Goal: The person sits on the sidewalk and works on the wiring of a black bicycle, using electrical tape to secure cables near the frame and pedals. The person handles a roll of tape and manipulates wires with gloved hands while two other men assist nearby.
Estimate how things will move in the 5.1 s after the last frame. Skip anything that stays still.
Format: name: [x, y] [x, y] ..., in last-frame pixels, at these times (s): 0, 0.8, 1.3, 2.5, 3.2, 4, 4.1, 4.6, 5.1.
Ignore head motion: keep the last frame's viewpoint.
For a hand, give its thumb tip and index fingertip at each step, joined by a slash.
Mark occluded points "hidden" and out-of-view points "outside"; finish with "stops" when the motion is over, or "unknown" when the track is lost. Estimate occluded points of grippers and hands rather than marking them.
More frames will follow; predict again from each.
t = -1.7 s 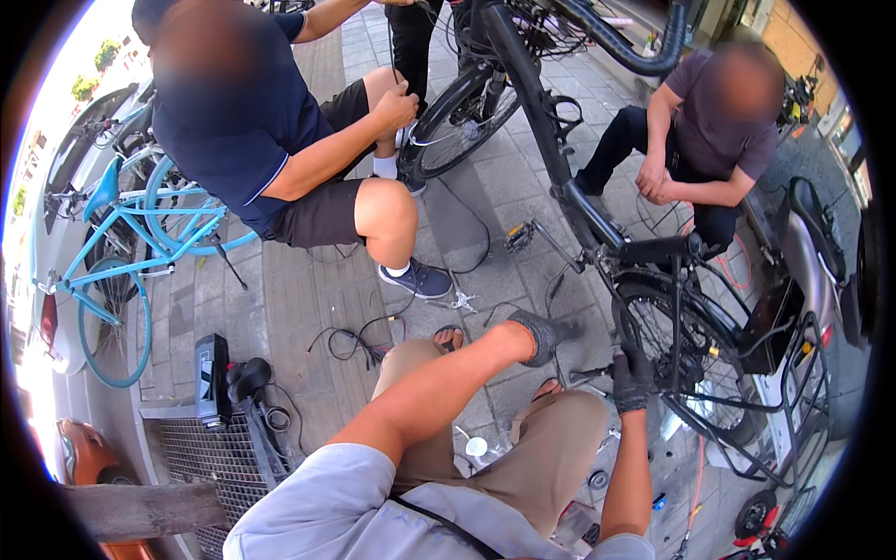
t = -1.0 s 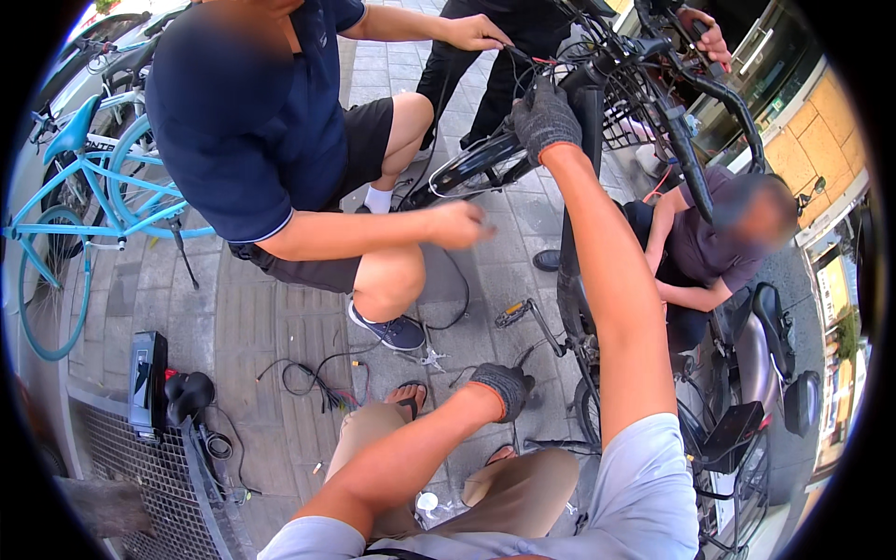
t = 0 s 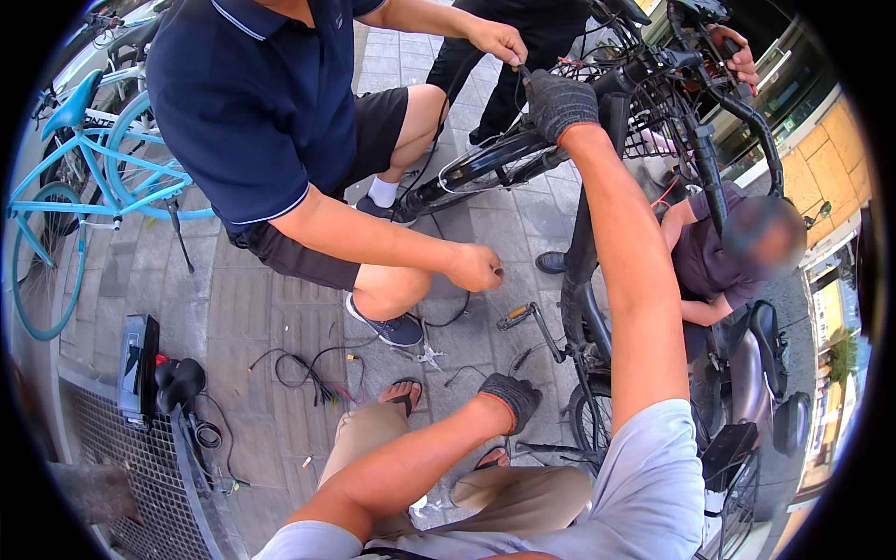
thin black wire: [483, 370] [484, 373] [501, 390] [501, 390] [501, 390] [492, 389] [494, 392] [485, 409] [513, 433]
long black wiring cable: [451, 98] [464, 99] [537, 102] [533, 137] [474, 245] stops
left hand: [520, 414]/[527, 400] [522, 417]/[529, 402] [512, 89]/[509, 92] [525, 100]/[519, 106] [582, 375]/[583, 357] [521, 468]/[523, 450] [524, 469]/[525, 451] [530, 466]/[530, 454] [561, 424]/[563, 411]
right hand: [527, 86]/[542, 89] [538, 94]/[546, 101] [540, 140]/[541, 136] [543, 163]/[548, 161] [535, 384]/[537, 383] [549, 358]/[549, 353] [549, 366]/[551, 363] [541, 395]/[538, 398] [546, 395]/[542, 393]

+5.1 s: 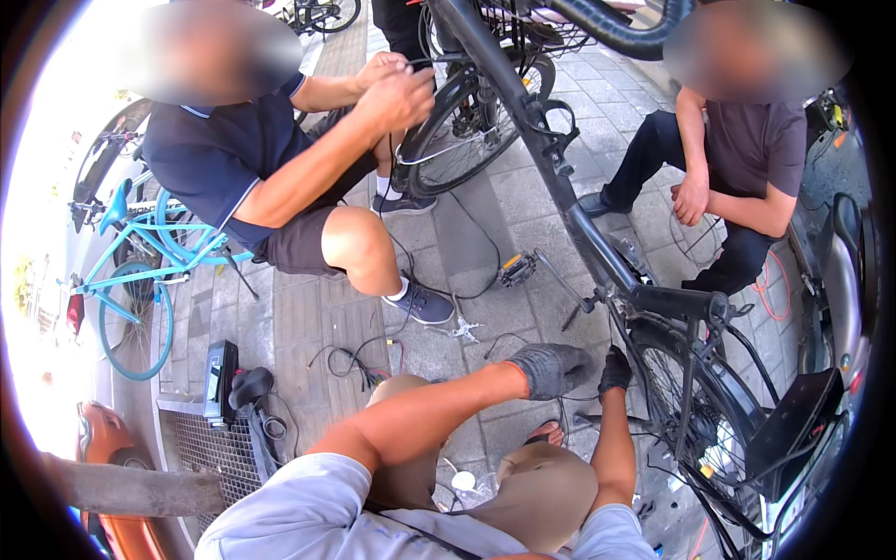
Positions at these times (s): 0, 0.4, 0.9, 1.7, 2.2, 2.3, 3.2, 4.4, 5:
thin black wire: [582, 398] [569, 404] [599, 355] [542, 364] [571, 368] [573, 366] [572, 337] stops
left hand: [582, 379]/[589, 362] [579, 372]/[580, 361] [578, 358]/[575, 350] [589, 334]/[591, 337] [585, 313]/[586, 293] [583, 303]/[585, 285] [576, 292]/[578, 287] stops
right hand: [609, 348]/[607, 347] [595, 356]/[593, 354] [606, 361]/[600, 360] [593, 315]/[590, 311] [609, 309]/[615, 305] [609, 308]/[619, 299] [603, 303]/[612, 290] stops

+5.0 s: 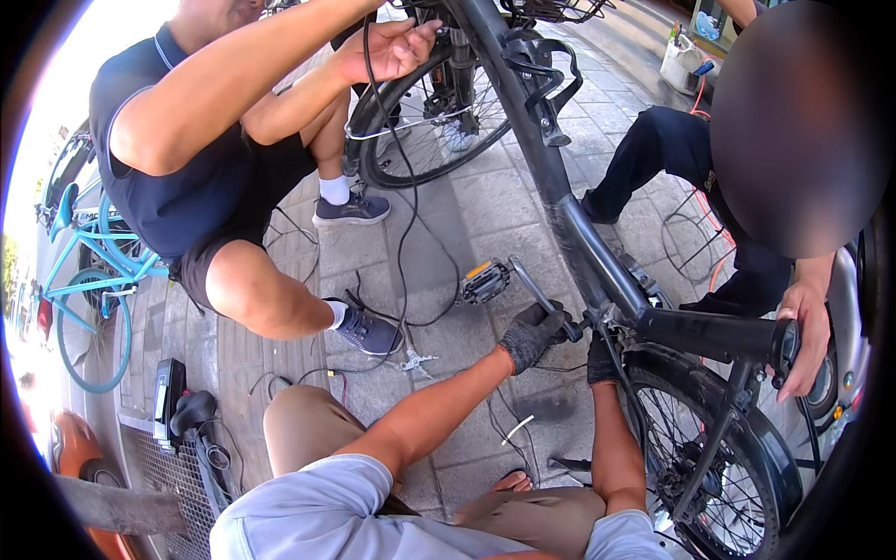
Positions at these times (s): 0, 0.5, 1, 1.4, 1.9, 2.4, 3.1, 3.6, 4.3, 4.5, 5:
thin black wire: [552, 370] [549, 369] [551, 375] [549, 377] [502, 414] [556, 372] [549, 379] [534, 379] [527, 377] [524, 378] [532, 383]
long black wiring cable: [413, 210] [413, 210] [413, 210] [413, 210] [413, 210] [413, 210] [413, 210] [413, 210] [368, 238] [368, 241] [374, 215]
left hand: [561, 313]/[561, 309] [558, 316]/[560, 312] [560, 314]/[562, 309] [557, 316]/[558, 311] [566, 305]/[568, 304] [571, 304]/[569, 307] [575, 315]/[575, 318] [457, 50]/[470, 55] outside outside outside
right hand: [594, 329]/[606, 310] [595, 328]/[608, 310] [597, 330]/[611, 314] [592, 335]/[605, 318] [593, 330]/[597, 319] [593, 331]/[601, 321] [598, 330]/[614, 314] [599, 335]/[614, 319] [590, 336]/[608, 315] [589, 335]/[607, 315] [588, 363]/[594, 356]

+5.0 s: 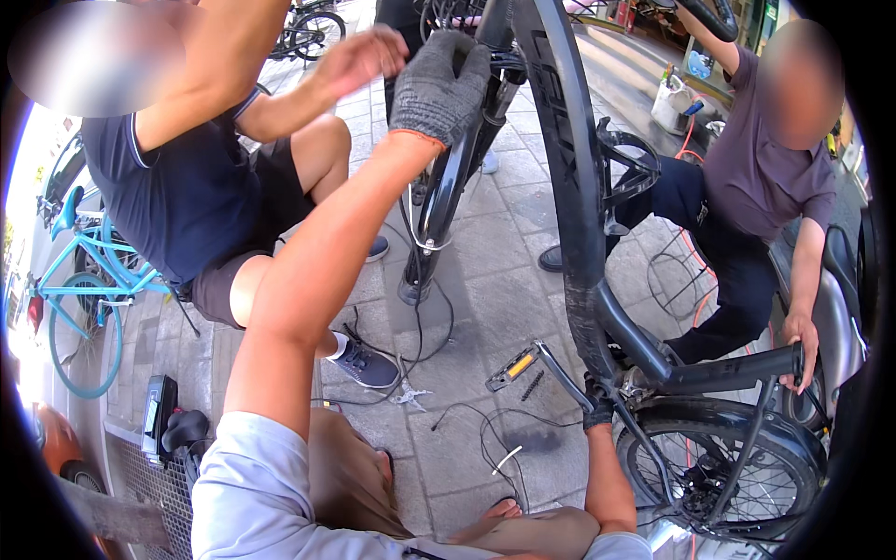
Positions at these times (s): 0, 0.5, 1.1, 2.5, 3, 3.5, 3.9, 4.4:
long black wiring cable: [416, 259] [418, 269] [470, 273] [449, 261] [488, 283] [497, 275] [441, 373] [441, 373]
left hand: [489, 55]/[470, 51] [477, 73]/[468, 50] [492, 44]/[480, 37] [501, 62]/[503, 38] [503, 20]/[482, 15] [491, 26]/[491, 13] [444, 44]/[424, 36] [498, 27]/[510, 34]
right hand: [581, 394]/[587, 388] [587, 402]/[590, 390] [588, 392]/[593, 377] [581, 384]/[586, 380] [590, 377]/[598, 363] [582, 376]/[588, 363] [572, 379]/[580, 365] [579, 373]/[576, 372]

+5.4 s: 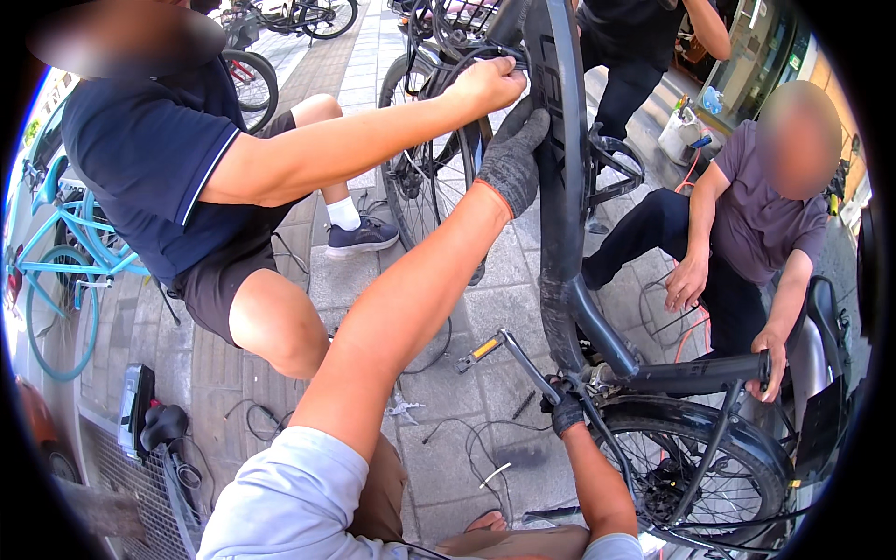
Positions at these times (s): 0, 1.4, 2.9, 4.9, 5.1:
left hand: [546, 114]/[552, 98] [551, 112]/[553, 103] [543, 215]/[528, 197] [550, 225]/[532, 202] [555, 237]/[522, 199]
right hand: [553, 377]/[546, 380] [557, 377]/[554, 378] [567, 374]/[562, 373] [567, 388]/[567, 386] [563, 388]/[565, 385]

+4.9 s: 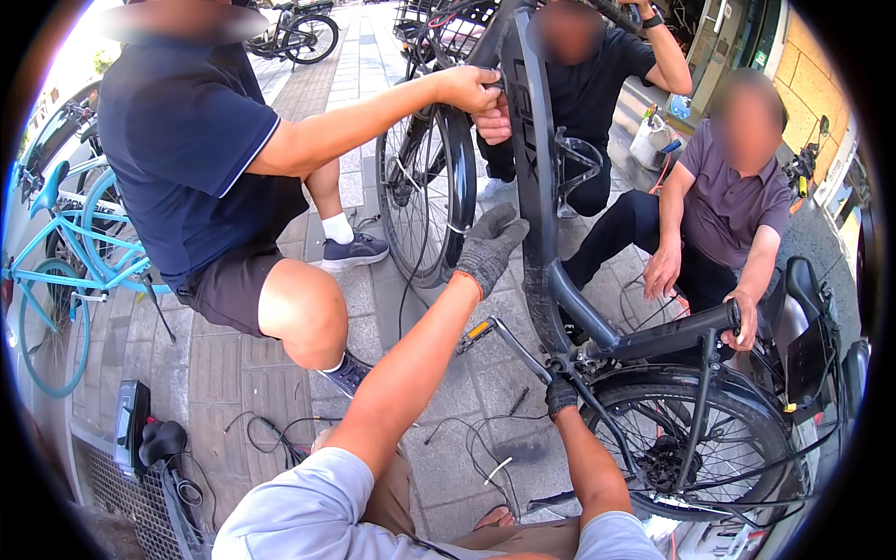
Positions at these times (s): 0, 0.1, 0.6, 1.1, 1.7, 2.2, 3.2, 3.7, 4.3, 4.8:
left hand: [527, 227]/[510, 209] [531, 237]/[501, 207] [550, 244]/[518, 211] [575, 243]/[545, 216] [555, 244]/[524, 216] [556, 244]/[525, 216] [555, 244]/[527, 216] [553, 243]/[524, 215] [555, 244]/[528, 219] [534, 231]/[511, 206]
right hand: [547, 381]/[548, 380] [544, 382]/[545, 380] [543, 385]/[541, 376] [569, 388]/[570, 374] [544, 372]/[542, 369] [548, 387]/[552, 373] [545, 388]/[552, 376] stops

